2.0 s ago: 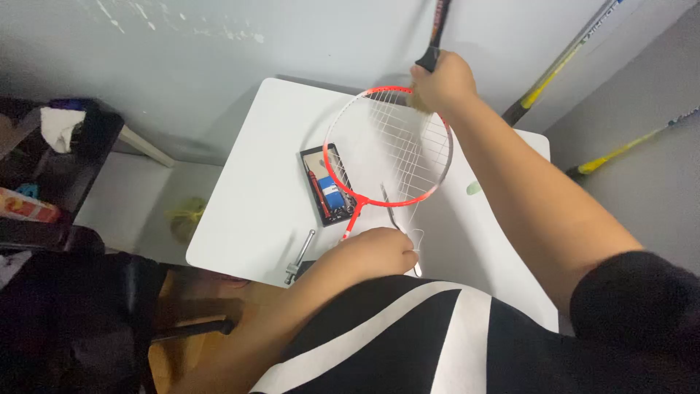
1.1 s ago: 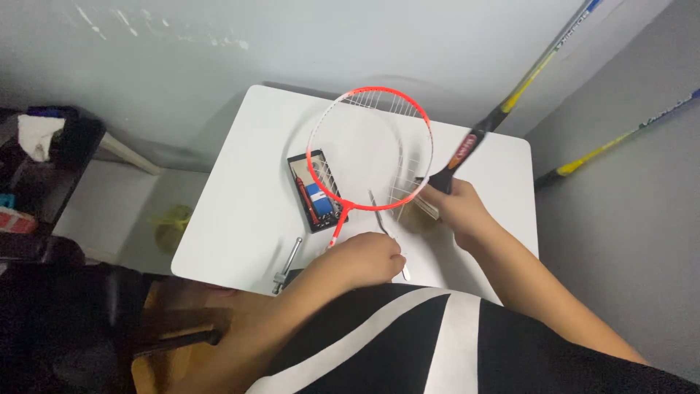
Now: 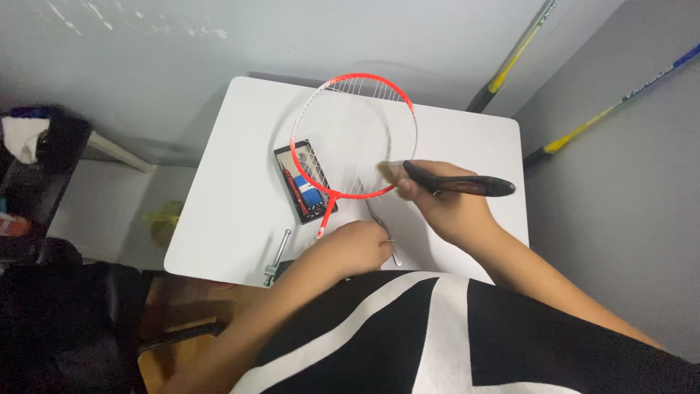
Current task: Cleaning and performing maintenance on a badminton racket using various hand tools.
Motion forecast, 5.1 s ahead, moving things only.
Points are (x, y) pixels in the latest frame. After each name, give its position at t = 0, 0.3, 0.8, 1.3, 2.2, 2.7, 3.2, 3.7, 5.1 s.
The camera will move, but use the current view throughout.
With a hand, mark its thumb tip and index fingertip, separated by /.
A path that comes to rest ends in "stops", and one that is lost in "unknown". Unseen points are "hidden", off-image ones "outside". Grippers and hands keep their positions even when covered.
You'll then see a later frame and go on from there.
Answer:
black-handled paintbrush: (433, 181) (447, 178) (506, 165) (496, 161) (480, 148) (410, 190) (392, 178) stops
metal tweezers: (377, 219) (377, 219) (377, 219) (377, 219) (377, 219) (377, 219) (380, 220) (480, 193) (480, 195)
right hand: (400, 184)/(404, 172) (411, 177)/(412, 163) (479, 167)/(480, 165) (466, 169)/(479, 177) (439, 156)/(434, 145) (419, 192)/(432, 182) (399, 230)/(398, 219) (486, 203)/(492, 200) (487, 205)/(493, 205)

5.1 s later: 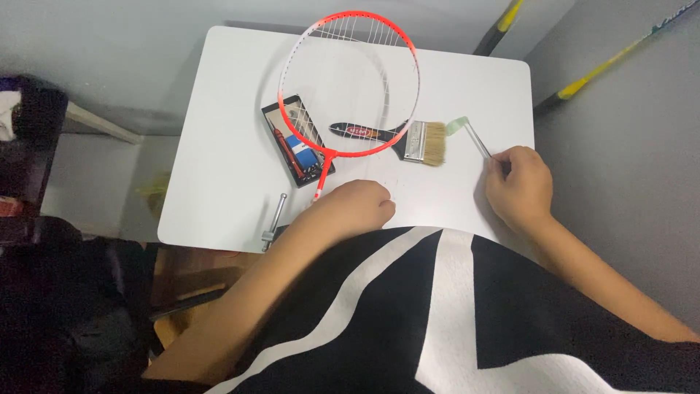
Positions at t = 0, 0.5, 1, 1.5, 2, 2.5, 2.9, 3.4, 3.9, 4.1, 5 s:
metal tweezers: (486, 152) (495, 140) (465, 134) (453, 141) (449, 131) (448, 131) (445, 128) (451, 103) (443, 79) (438, 64) (416, 11)
pale green sticky putty: (456, 125) (474, 104) (427, 101) (416, 113) (414, 108) (413, 111) (415, 107) (418, 89) (416, 73) (414, 66) (401, 38)
right hand: (493, 163)/(499, 164) (500, 149)/(507, 151) (473, 148)/(483, 150) (460, 152)/(469, 153) (457, 141)/(466, 143) (452, 143)/(461, 142) (455, 139)/(458, 139) (459, 113)/(464, 115) (451, 86)/(457, 89) (448, 71)/(455, 73) (425, 14)/(430, 15)

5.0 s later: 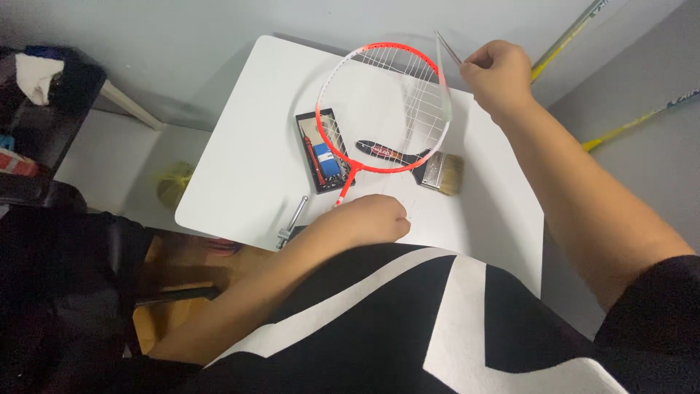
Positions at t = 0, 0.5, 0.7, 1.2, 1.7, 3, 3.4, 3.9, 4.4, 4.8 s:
metal tweezers: (458, 61) (421, 46) (410, 67) (375, 132) (404, 159) (416, 138) (418, 132) (425, 124) (432, 122) (441, 127)
pale green sticky putty: (443, 83) (419, 68) (414, 77) (396, 110) stops
right hand: (466, 66)/(470, 68) (431, 51)/(433, 49) (400, 68)/(402, 64) (390, 142)/(389, 137) (418, 171)/(417, 164) (428, 145)/(431, 145) (429, 137)/(435, 141) (436, 131)/(442, 136) (444, 128)/(449, 131) (452, 132)/(460, 138)

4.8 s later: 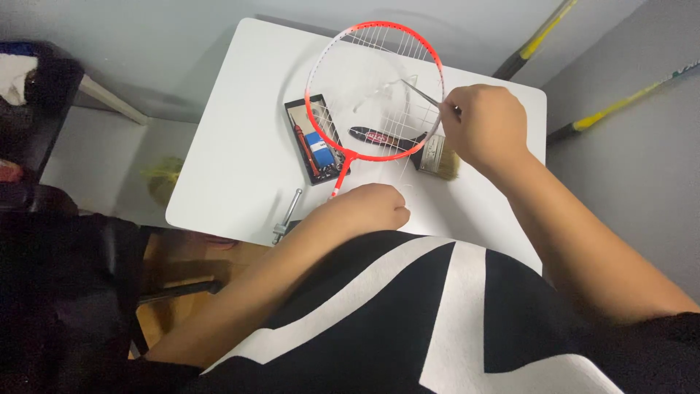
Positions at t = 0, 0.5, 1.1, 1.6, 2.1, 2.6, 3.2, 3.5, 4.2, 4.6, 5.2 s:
metal tweezers: (433, 102) (444, 100) (448, 98) (450, 81) (539, 12) (568, 22) hidden hidden (551, 8) hidden hidden
pale green sticky putty: (383, 88) (383, 88) (391, 82) (390, 65) hidden hidden hidden hidden hidden hidden hidden
right hand: (445, 106)/(454, 113) (454, 106)/(460, 111) (463, 105)/(466, 112) (463, 84)/(469, 93) (541, 21)/(543, 37) (571, 35)/(573, 41) outside outside/(524, 11) (568, 30)/(572, 37) (658, 6)/(647, 13) (569, 15)/(567, 22)

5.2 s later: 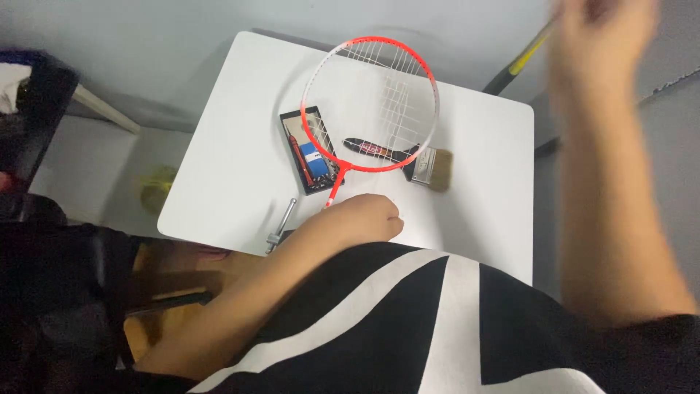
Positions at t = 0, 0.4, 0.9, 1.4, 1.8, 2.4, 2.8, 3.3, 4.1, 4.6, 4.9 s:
metal tweezers: hidden hidden outside (494, 151) (504, 131) (487, 125) (481, 120) (480, 132) (431, 203) stops
pale green sticky putty: hidden hidden hidden (446, 158) (450, 161) (449, 160) (446, 156) (451, 154) (473, 183) stops
right hand: (548, 22)/(546, 29) outside (563, 3)/(562, 20) (504, 150)/(513, 145) (535, 122)/(541, 113) (531, 79)/(501, 108) (515, 86)/(470, 119) (485, 123)/(469, 135) (525, 94)/(512, 86) (592, 66)/(603, 88) (644, 49)/(644, 57)

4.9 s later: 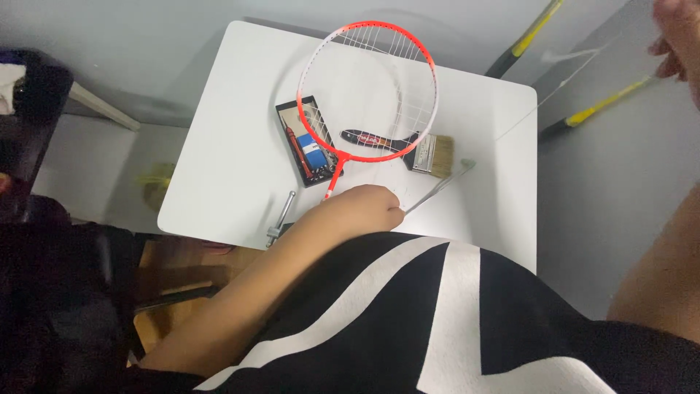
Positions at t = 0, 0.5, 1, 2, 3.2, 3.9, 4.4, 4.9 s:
black-handled paintbrush: (400, 147) (400, 147) (410, 144) (485, 188) (612, 126) (500, 111) (497, 90) (494, 78)
right hand: (653, 41)/(652, 49) (428, 177)/(437, 127) (411, 148)/(413, 134) (507, 122)/(504, 106) (666, 90)/(632, 113) (532, 73)/(503, 99) (508, 72)/(497, 81) (511, 40)/(497, 61)

